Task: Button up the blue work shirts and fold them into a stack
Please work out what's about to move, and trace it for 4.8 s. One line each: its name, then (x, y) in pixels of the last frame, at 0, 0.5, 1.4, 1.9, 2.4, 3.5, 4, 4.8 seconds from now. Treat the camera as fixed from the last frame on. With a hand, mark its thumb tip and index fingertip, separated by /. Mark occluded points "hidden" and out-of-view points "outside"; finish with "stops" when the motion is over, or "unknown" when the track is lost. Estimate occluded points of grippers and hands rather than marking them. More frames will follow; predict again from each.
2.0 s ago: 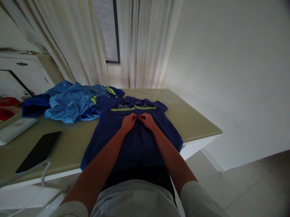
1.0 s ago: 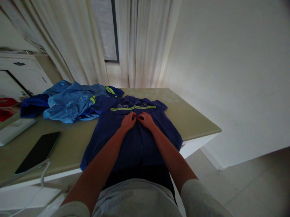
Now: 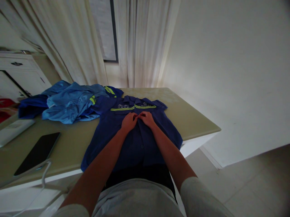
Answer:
left hand: (137, 117)/(137, 116) (137, 119)/(138, 118) (137, 119)/(137, 118) (138, 119)/(138, 115) (135, 111)/(136, 110) (137, 124)/(138, 123) stops
right hand: (139, 116)/(138, 117) (139, 117)/(138, 117) (140, 115)/(138, 117) (140, 113)/(139, 114) (137, 124)/(139, 121) (140, 121)/(141, 123) (141, 122)/(141, 124) (142, 124)/(140, 123)

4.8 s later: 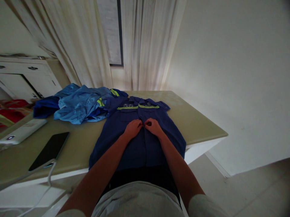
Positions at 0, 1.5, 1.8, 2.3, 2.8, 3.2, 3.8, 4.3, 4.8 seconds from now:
navy work shirt with yellow-green chest stripes: (141, 128) (141, 127) (140, 127) (141, 128) (140, 127) (141, 127) (141, 119) stops
left hand: (142, 125)/(142, 127) (142, 126)/(140, 127) (142, 125)/(142, 122) (142, 126)/(142, 125) (142, 126)/(142, 124) (143, 126)/(143, 125) (144, 120)/(143, 116) (143, 119)/(143, 122) (146, 136)/(145, 135)
right hand: (146, 126)/(144, 125) (143, 124)/(144, 125) (144, 124)/(143, 124) (143, 124)/(144, 125) (143, 124)/(143, 124) (144, 123)/(144, 124) (147, 116)/(144, 115) (148, 135)/(148, 132) (153, 130)/(152, 127)

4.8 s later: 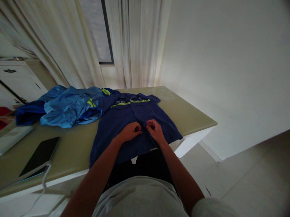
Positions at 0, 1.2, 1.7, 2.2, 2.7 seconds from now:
left hand: (141, 133)/(140, 132) (144, 130)/(146, 128) stops

